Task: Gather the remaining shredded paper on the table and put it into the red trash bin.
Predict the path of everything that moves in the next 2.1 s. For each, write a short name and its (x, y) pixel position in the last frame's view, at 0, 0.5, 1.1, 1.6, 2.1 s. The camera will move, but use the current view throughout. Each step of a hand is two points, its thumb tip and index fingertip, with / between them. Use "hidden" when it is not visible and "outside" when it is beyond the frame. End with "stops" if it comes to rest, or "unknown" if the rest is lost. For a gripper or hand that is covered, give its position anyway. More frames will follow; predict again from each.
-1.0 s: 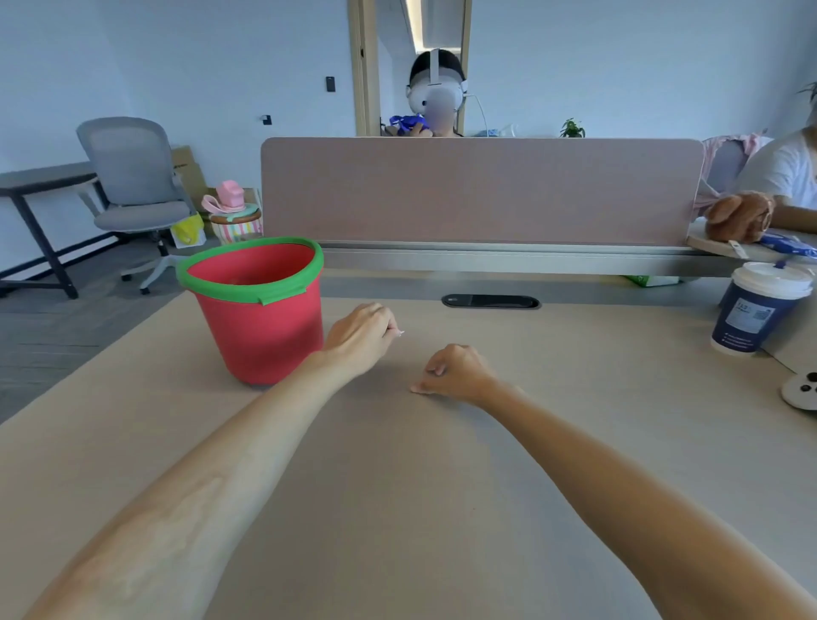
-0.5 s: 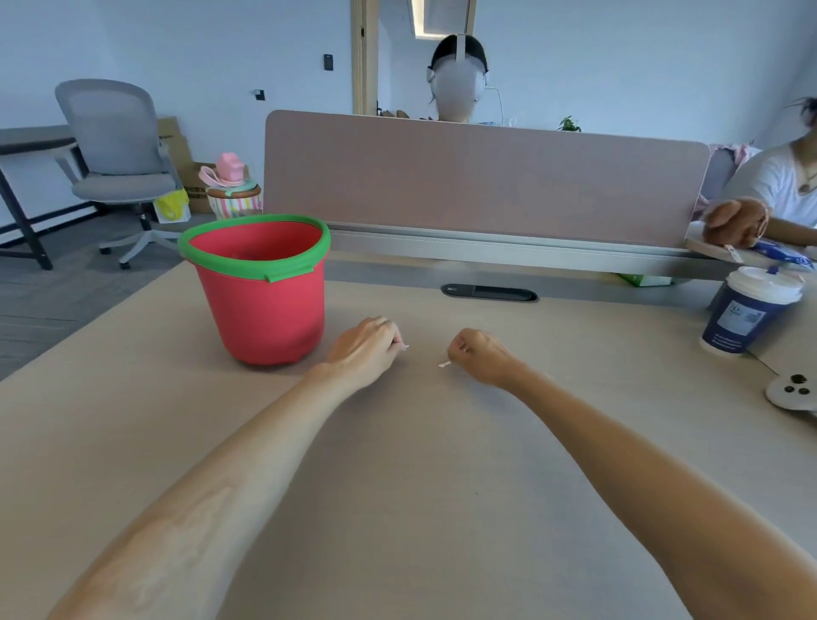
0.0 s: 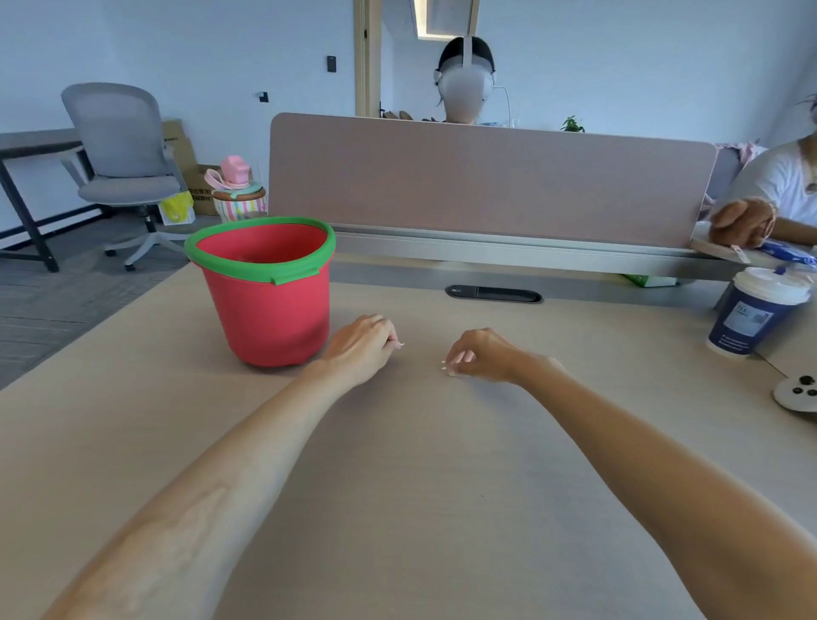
bunch of white paper shreds: (400, 345) (400, 350) (407, 354) (390, 276) (245, 249)
bunch of white paper shreds: (446, 367) (447, 361) (458, 365) (377, 314) (279, 253)
left hand: (397, 338)/(390, 344) (399, 343)/(392, 349) (406, 345)/(397, 351) (389, 271)/(379, 276) (228, 240)/(243, 244)
right hand: (451, 368)/(450, 369) (448, 361)/(448, 364) (462, 362)/(459, 362) (426, 261)/(417, 266) (289, 235)/(280, 244)

